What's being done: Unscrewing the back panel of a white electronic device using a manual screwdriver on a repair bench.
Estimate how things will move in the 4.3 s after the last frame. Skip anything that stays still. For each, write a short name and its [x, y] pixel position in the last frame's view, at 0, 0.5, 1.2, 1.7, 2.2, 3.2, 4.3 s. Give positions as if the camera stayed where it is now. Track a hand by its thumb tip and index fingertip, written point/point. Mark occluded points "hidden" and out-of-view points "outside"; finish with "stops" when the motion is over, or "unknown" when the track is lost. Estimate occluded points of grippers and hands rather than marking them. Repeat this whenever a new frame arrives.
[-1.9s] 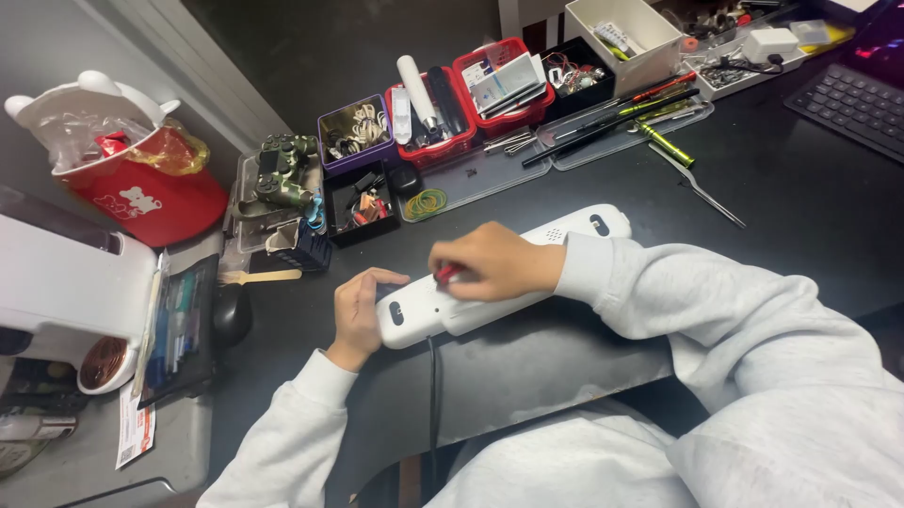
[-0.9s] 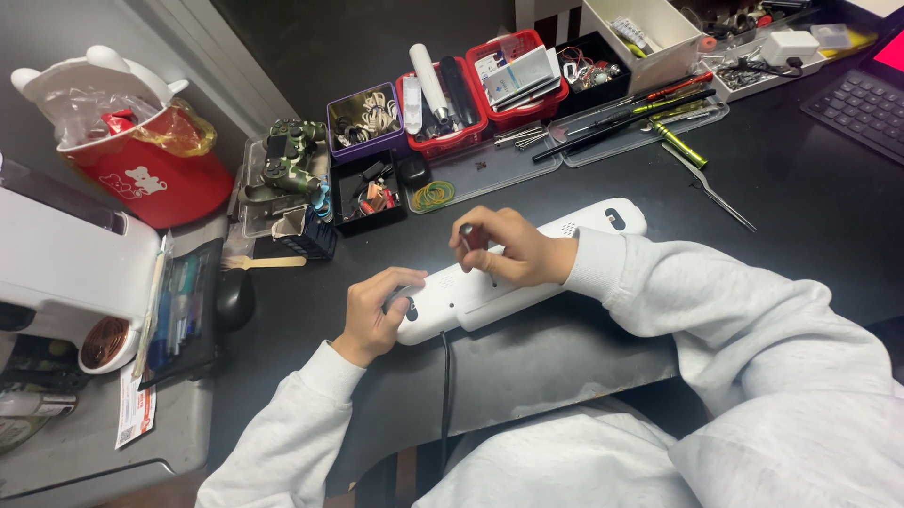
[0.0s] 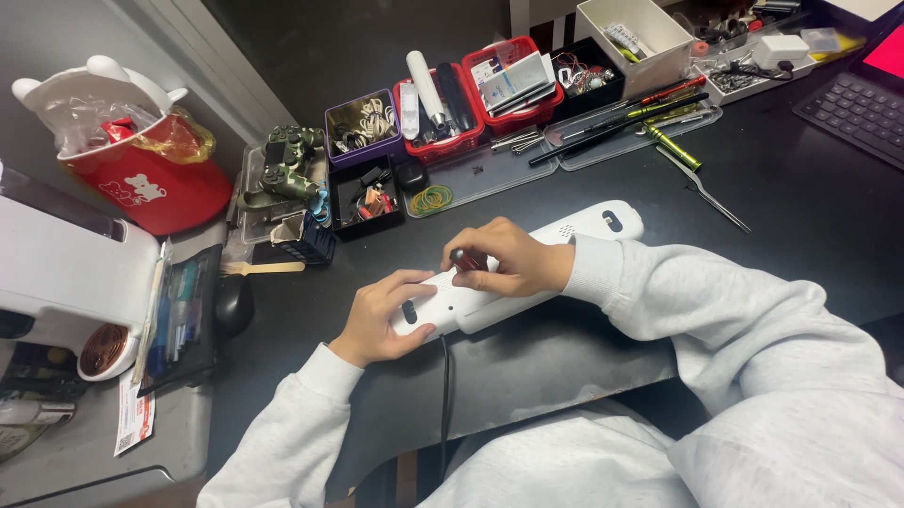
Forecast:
red-handled screwdriver: [466, 262] [485, 226] [455, 262] [455, 272] [459, 282] [451, 288] [451, 279]
long white electronic device: [517, 275] [521, 269] [531, 266] [541, 276] stops
left hand: [436, 324]/[438, 287] [440, 316]/[441, 283] [446, 311]/[453, 283] [446, 316]/[454, 300] [466, 310]/[466, 298] stops
right hand: [450, 278]/[442, 267] [470, 236]/[457, 214] [446, 275]/[422, 237] [444, 279]/[417, 257] [445, 300]/[423, 273] [441, 305]/[411, 275] [450, 285]/[422, 246]

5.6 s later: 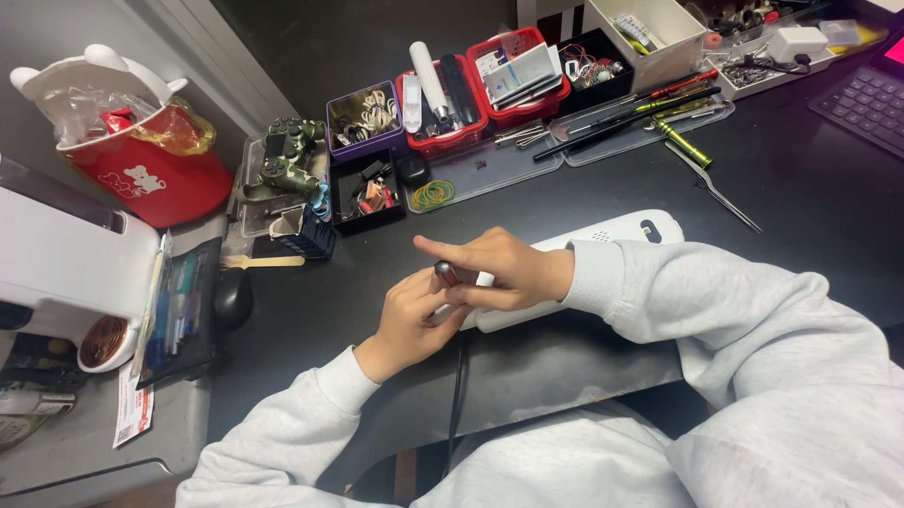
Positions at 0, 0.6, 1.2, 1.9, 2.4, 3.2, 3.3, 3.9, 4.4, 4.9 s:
right hand: [450, 290]/[420, 244] [455, 294]/[423, 271] [450, 300]/[425, 250] [462, 283]/[426, 260] [447, 300]/[423, 261] [456, 282]/[431, 265] [459, 279]/[433, 261] [448, 293]/[427, 263] [462, 282]/[432, 263] [450, 296]/[431, 273]

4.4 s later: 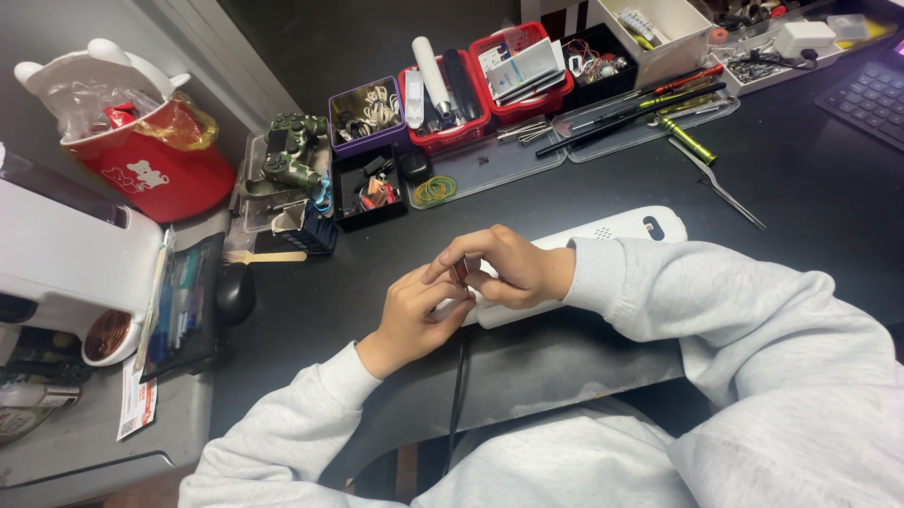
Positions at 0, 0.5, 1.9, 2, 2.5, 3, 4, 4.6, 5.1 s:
right hand: [464, 276]/[434, 257] [451, 290]/[432, 267] [453, 295]/[435, 267] [451, 294]/[431, 265] [469, 276]/[441, 261] [453, 297]/[440, 266] [470, 274]/[442, 263] [456, 292]/[445, 267] [456, 287]/[431, 264]

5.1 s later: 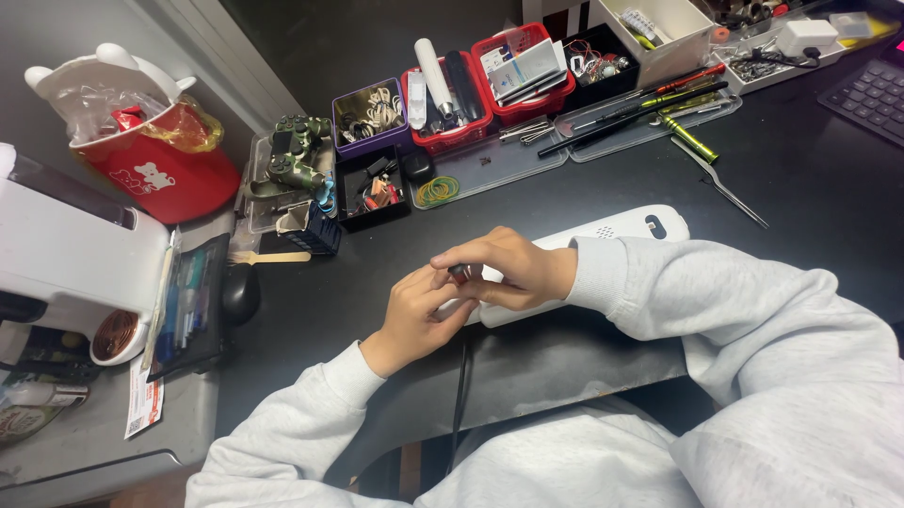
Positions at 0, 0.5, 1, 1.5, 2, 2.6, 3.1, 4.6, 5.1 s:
right hand: [458, 285]/[433, 263] [474, 273]/[446, 262] [471, 285]/[449, 271] [455, 296]/[439, 272] [461, 287]/[439, 251] [468, 277]/[445, 264] [458, 298]/[441, 272] [460, 282]/[431, 252] [473, 274]/[442, 257]

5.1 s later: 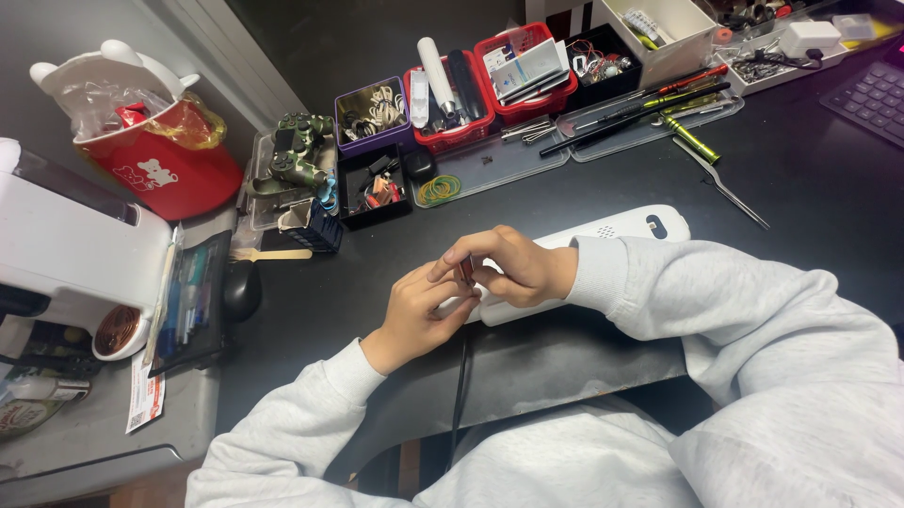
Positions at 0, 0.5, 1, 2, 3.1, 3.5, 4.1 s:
right hand: [474, 272]/[444, 255] [455, 285]/[439, 260] [470, 276]/[444, 255] [454, 285]/[442, 264] [456, 295]/[439, 258] [450, 283]/[430, 246] [460, 274]/[428, 244]

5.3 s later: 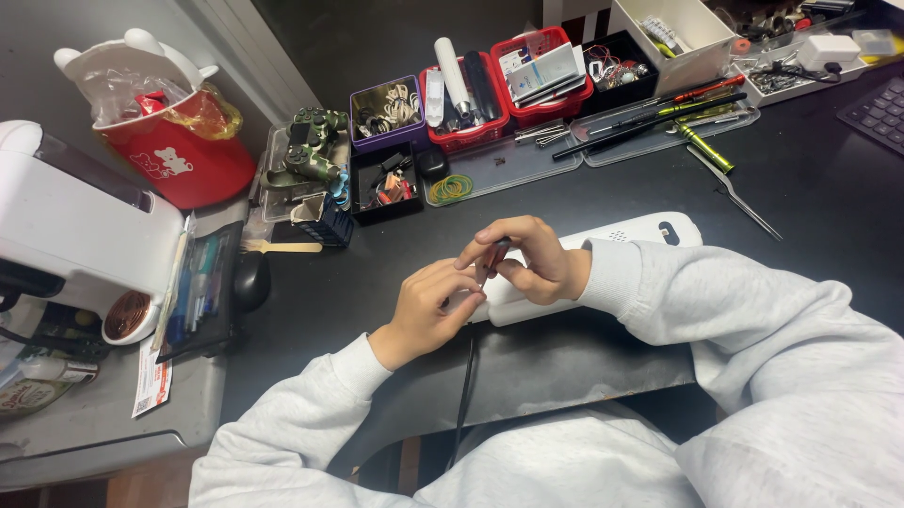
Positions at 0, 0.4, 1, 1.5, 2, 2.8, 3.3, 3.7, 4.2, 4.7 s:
red-handled screwdriver: [494, 261] [509, 236] [485, 261] [483, 282] [481, 280] [484, 280] [484, 278] [483, 276] [468, 271] [470, 272]
tiny dark screw: [480, 291] [471, 262] [428, 226] hidden hidden hidden hidden hidden hidden hidden
left hand: [480, 291]/[477, 293] [450, 269]/[455, 277] [423, 224]/[426, 226] [473, 189]/[478, 180] [495, 161]/[499, 155] [498, 163]/[502, 158] [497, 165]/[503, 164] [498, 172]/[503, 170] [457, 215]/[465, 207] [455, 330]/[453, 269]
right hand: [500, 266]/[478, 240] [524, 243]/[518, 215] [487, 267]/[464, 246] [486, 287]/[464, 275] [486, 287]/[462, 273] [489, 289]/[462, 272] [490, 289]/[463, 271] [487, 286]/[460, 268] [465, 283]/[449, 253] [462, 281]/[447, 261]

